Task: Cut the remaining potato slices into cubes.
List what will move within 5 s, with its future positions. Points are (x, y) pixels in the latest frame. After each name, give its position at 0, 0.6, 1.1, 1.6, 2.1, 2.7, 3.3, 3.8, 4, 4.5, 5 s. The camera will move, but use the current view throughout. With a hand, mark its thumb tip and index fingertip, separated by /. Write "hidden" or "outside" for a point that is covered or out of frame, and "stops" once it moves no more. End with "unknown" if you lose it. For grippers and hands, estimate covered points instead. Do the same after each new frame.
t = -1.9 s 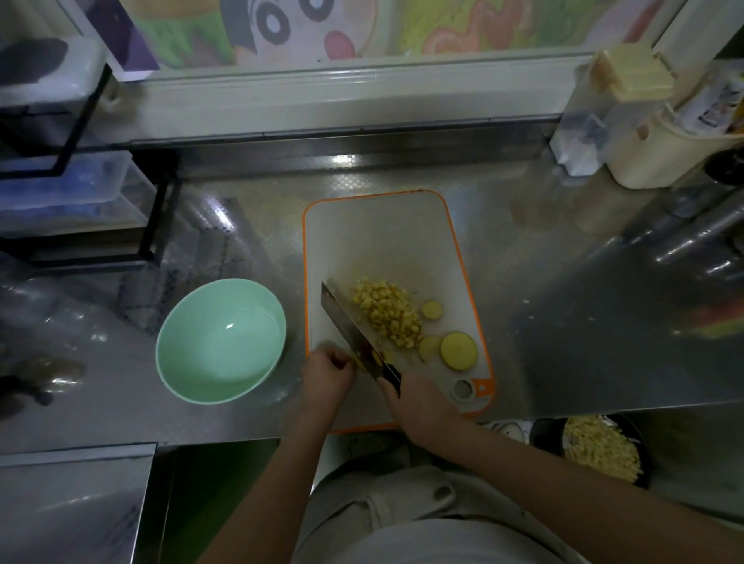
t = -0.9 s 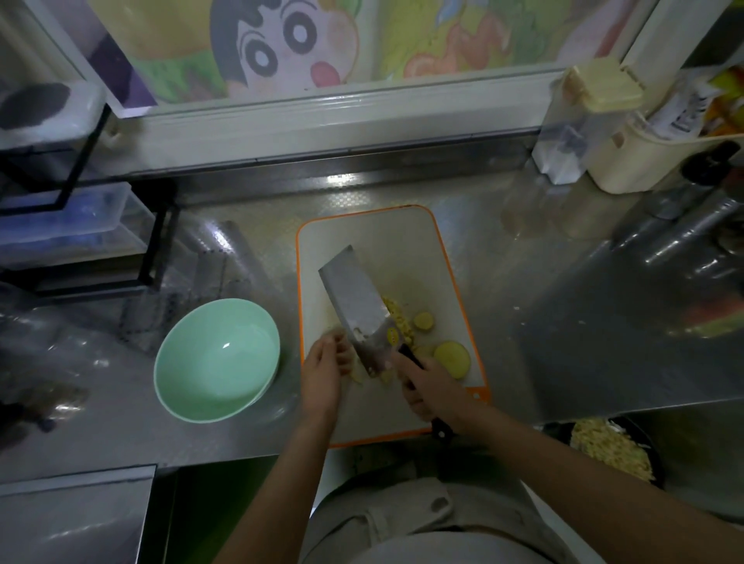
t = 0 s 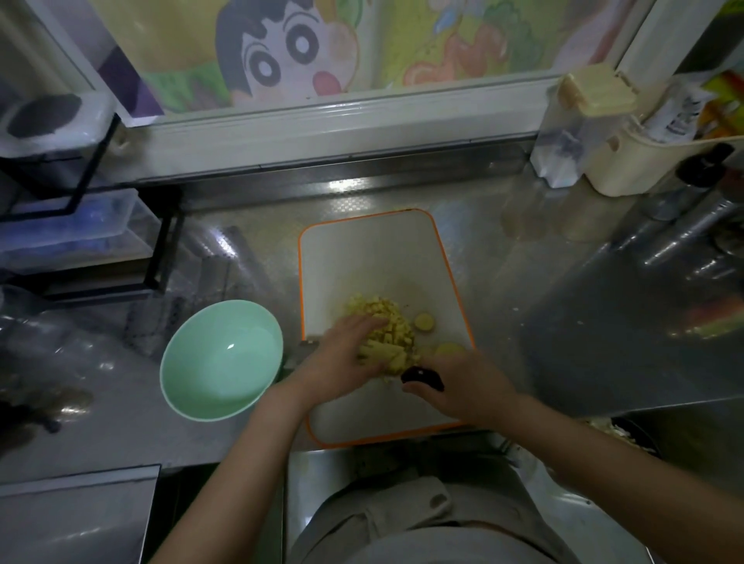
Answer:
cleaver with black handle: (384, 362) (398, 383) (401, 383) (418, 386) (428, 367) (417, 327) (405, 331) (402, 330) (398, 330) (395, 334) (382, 343)
bunch of potato strips: (384, 354) (382, 366) (374, 364) (368, 359) (352, 374) (375, 365) (378, 370) (373, 370) (368, 366) (364, 365) (356, 365)
left hand: (391, 359)/(388, 317) (394, 374)/(397, 342) (388, 371)/(389, 348) (374, 365)/(379, 347) (361, 336)/(367, 345) (392, 375)/(377, 345) (383, 373)/(389, 357) (386, 371)/(373, 345) (363, 366)/(367, 342) (352, 368)/(352, 341) (349, 382)/(336, 347)
right hand: (408, 384)/(412, 372) (404, 400)/(411, 384) (414, 403)/(432, 391) (447, 402)/(458, 389) (468, 384)/(477, 373) (448, 356)/(470, 384) (436, 358)/(449, 386) (431, 359)/(450, 388) (426, 359)/(448, 390) (419, 363)/(439, 394) (406, 372)/(428, 399)

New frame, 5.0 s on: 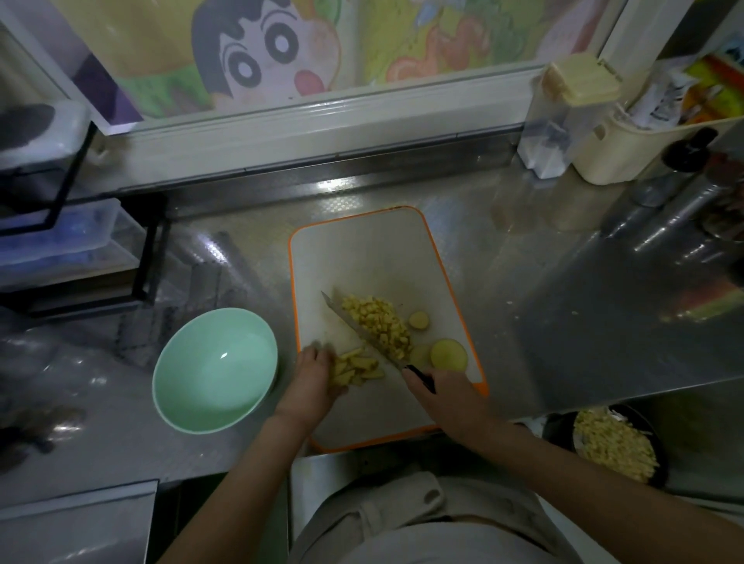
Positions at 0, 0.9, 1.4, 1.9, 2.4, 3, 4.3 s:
cleaver with black handle: (378, 344) (382, 341) (393, 341) (388, 339) (386, 339) (384, 346) (389, 347)
bunch of potato strips: (353, 367) (358, 367) (373, 368) (370, 368) (359, 374) (365, 374) (380, 362)
left hand: (347, 385)/(332, 350) (323, 388)/(330, 371) (369, 393)/(357, 364) (369, 392)/(356, 379) (349, 347)/(339, 335) (387, 389)/(351, 350) (367, 391)/(366, 372)
right hand: (403, 373)/(427, 399) (411, 367)/(434, 394) (419, 367)/(444, 396) (414, 363)/(433, 394) (411, 364)/(434, 394) (409, 370)/(432, 399) (415, 376)/(435, 404)

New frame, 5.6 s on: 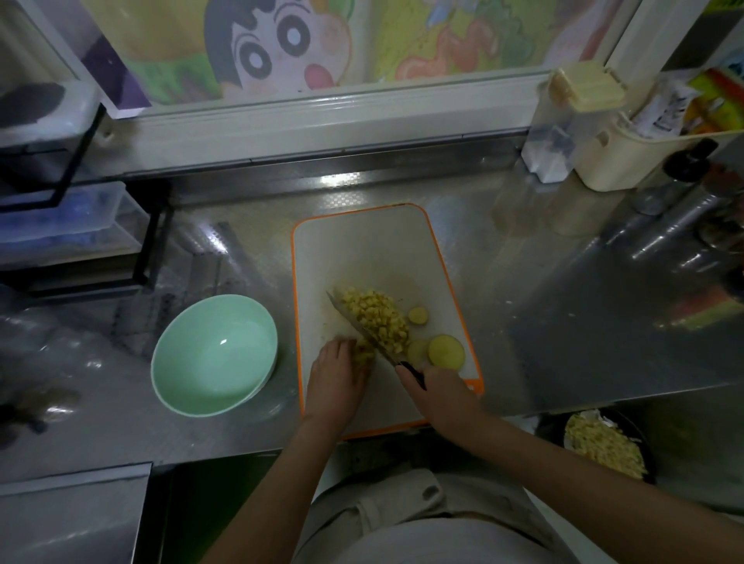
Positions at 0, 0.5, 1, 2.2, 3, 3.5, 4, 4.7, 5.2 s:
cleaver with black handle: (374, 341) (373, 338) (368, 339) (358, 325) (361, 343) (356, 338) (359, 339) (368, 345) (367, 345)
left hand: (367, 358)/(355, 340) (364, 360)/(356, 341) (363, 383)/(356, 360) (367, 365)/(351, 336) (360, 366)/(356, 354) (359, 368)/(357, 355) (359, 371)/(356, 359) (364, 377)/(358, 355) (364, 376)/(357, 357)
right hand: (396, 365)/(412, 385) (398, 360)/(413, 387) (419, 369)/(407, 330) (382, 353)/(409, 376) (384, 367)/(408, 395) (378, 364)/(402, 389) (379, 364)/(403, 392) (388, 371)/(406, 395) (387, 369)/(410, 392)

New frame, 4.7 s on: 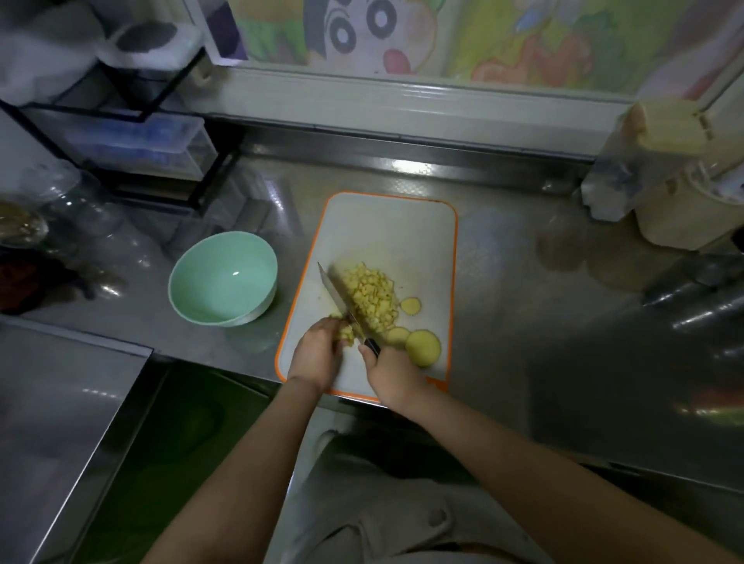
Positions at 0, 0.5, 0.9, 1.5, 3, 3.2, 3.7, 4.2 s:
left hand: (340, 342)/(343, 321) (341, 341)/(341, 323) (344, 341)/(342, 324) (340, 335)/(335, 305) (333, 331)/(335, 311) (332, 332)/(334, 311) (330, 335)/(331, 323) (329, 333)/(329, 329)
right hand: (358, 341)/(370, 370) (359, 339)/(373, 368) (361, 336)/(373, 365) (374, 333)/(382, 367) (359, 340)/(370, 368) (365, 337)/(371, 365) (366, 339)/(381, 374) (363, 347)/(383, 381)

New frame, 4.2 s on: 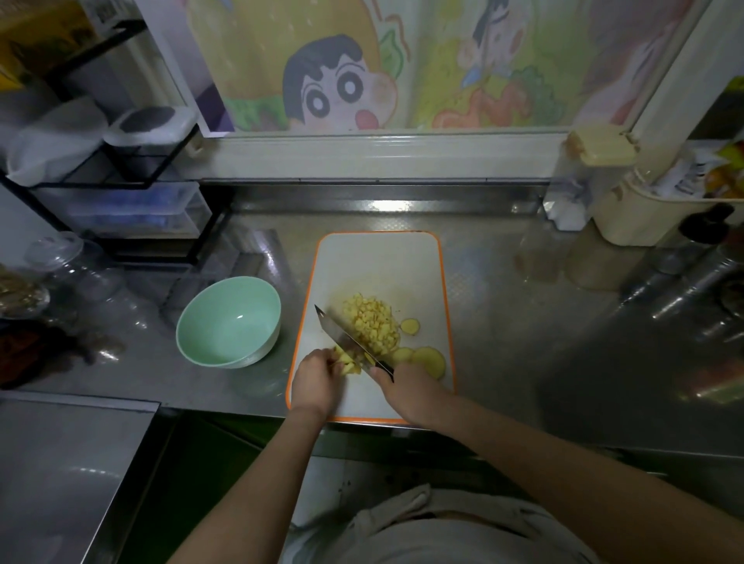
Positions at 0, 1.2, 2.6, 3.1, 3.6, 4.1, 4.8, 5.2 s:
cleaver with black handle: (352, 347) (351, 341) (344, 346) (337, 345) (343, 338) (351, 330) (344, 347) (343, 349)
left hand: (336, 362)/(335, 359) (337, 365)/(339, 364) (336, 364)/(336, 367) (335, 365)/(337, 367) (336, 365)/(338, 367) (334, 360)/(337, 362) (341, 376)/(334, 363) (342, 378)/(334, 366)
right hand: (372, 365)/(396, 394) (370, 360)/(385, 391) (363, 371)/(376, 394) (357, 371)/(372, 387) (364, 361)/(376, 378) (372, 352)/(388, 378) (365, 369)/(387, 397) (364, 371)/(387, 398)

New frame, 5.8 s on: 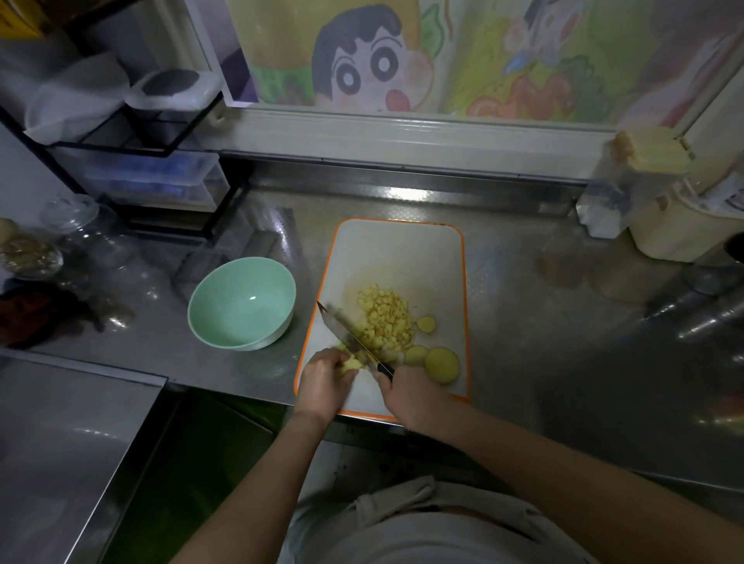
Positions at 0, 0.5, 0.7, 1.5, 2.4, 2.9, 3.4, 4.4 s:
cleaver with black handle: (355, 344) (355, 340) (358, 337) (357, 342) (356, 347) (350, 342) (361, 329) (356, 349)
right hand: (375, 369)/(397, 394) (374, 368)/(383, 374) (377, 358)/(387, 368) (377, 365)/(397, 394) (378, 371)/(398, 399) (370, 368)/(383, 377) (383, 355)/(401, 382) (379, 376)/(398, 404)

